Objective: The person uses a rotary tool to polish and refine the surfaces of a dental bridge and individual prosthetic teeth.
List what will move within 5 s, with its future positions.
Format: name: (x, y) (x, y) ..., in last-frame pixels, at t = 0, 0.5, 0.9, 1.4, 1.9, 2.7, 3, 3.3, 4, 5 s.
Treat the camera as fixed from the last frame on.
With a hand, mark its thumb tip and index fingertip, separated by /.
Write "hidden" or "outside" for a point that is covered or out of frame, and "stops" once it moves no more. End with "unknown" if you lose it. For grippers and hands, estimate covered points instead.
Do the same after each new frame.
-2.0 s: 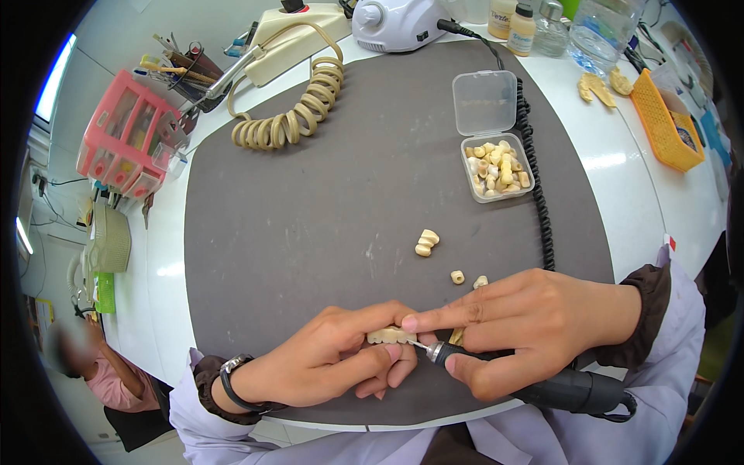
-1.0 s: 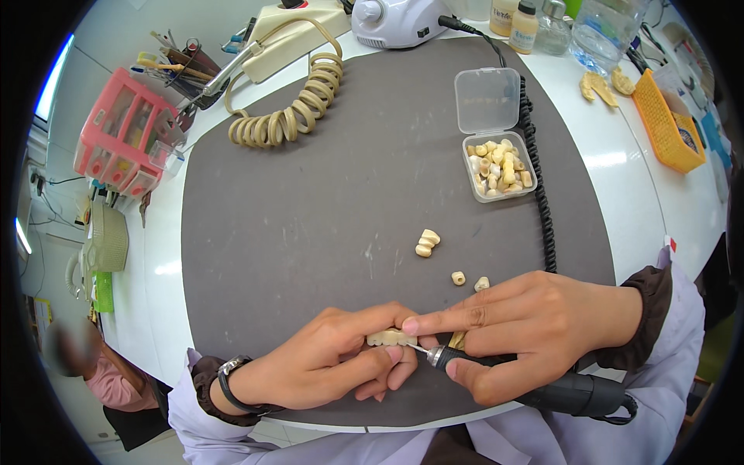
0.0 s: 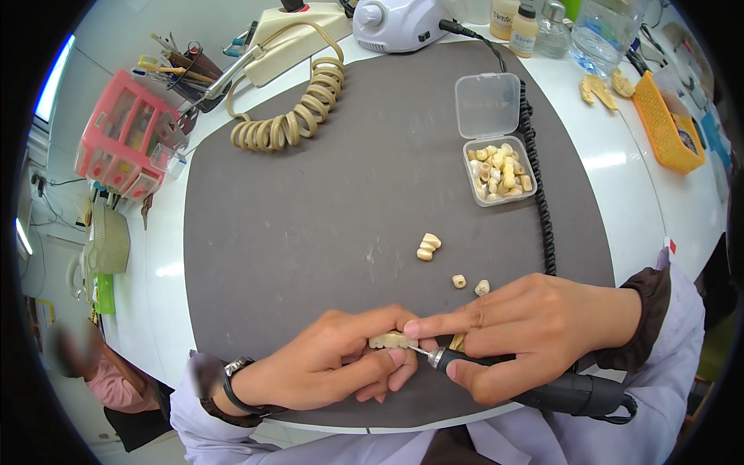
left hand: (401, 351)/(428, 345) (402, 351)/(426, 345) (404, 350)/(428, 346) (404, 351)/(428, 345) (404, 350)/(425, 347) (406, 351)/(423, 348) (404, 352)/(425, 346) (404, 351)/(425, 346) (398, 357)/(415, 360) (401, 356)/(417, 359)

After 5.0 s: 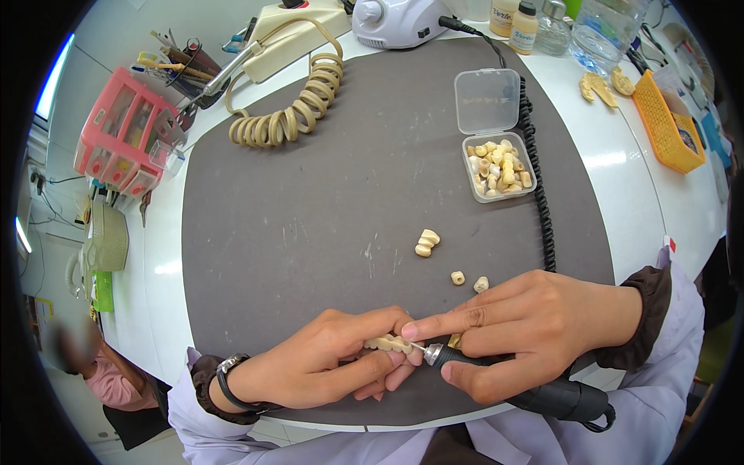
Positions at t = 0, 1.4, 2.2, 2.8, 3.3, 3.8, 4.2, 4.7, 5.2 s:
left hand: (400, 354)/(416, 357) (401, 347)/(409, 359) (401, 345)/(410, 356) (404, 348)/(410, 358) (406, 350)/(408, 360) (396, 359)/(411, 370) stops
right hand: (461, 368)/(463, 373) (460, 363)/(468, 368) (457, 359)/(488, 363) (464, 370)/(465, 364) (457, 361)/(484, 364) (461, 364)/(476, 368) (463, 364)/(470, 371) stops

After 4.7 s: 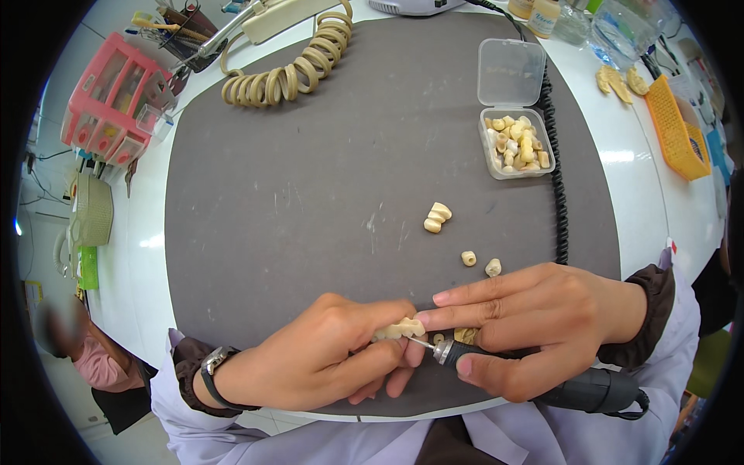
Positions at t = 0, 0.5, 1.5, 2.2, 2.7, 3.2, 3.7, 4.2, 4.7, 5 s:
black rotary tool handpiece: (561, 391) (561, 390) (561, 392) (555, 395) (549, 402) (559, 395) stops
right hand: (469, 356)/(478, 364) (471, 355)/(476, 364) (471, 358)/(482, 368) (467, 356)/(483, 369) (464, 355)/(485, 372) (470, 354)/(495, 371) (472, 356)/(494, 368) (470, 355)/(484, 367) stops

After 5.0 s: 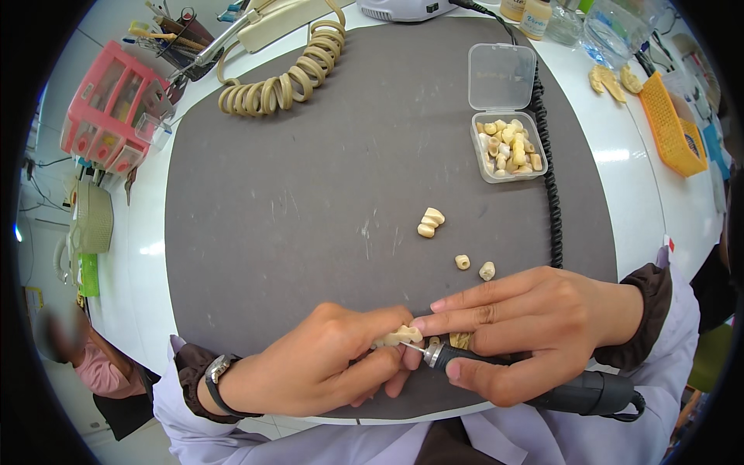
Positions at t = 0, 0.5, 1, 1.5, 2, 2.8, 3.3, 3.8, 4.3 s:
right hand: (464, 361)/(475, 369) (470, 358)/(489, 373) (473, 357)/(495, 378) (474, 358)/(496, 375) (468, 358)/(495, 374) (463, 360)/(496, 372) (463, 361)/(495, 373) stops

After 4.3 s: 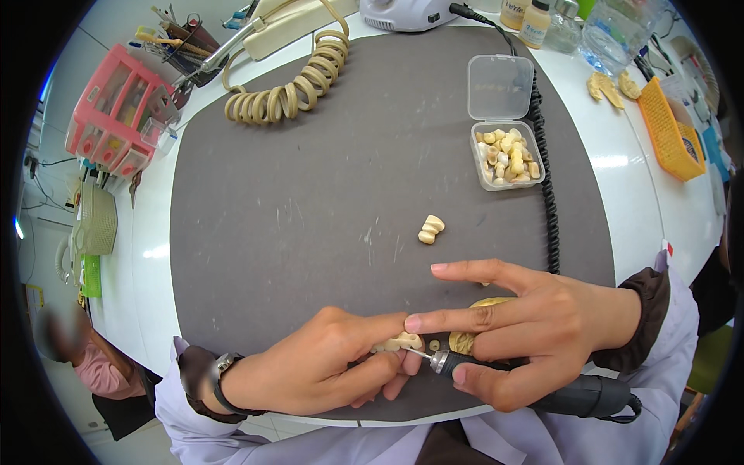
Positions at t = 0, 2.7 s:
right hand: (465, 362)/(490, 377) (468, 361)/(508, 364)

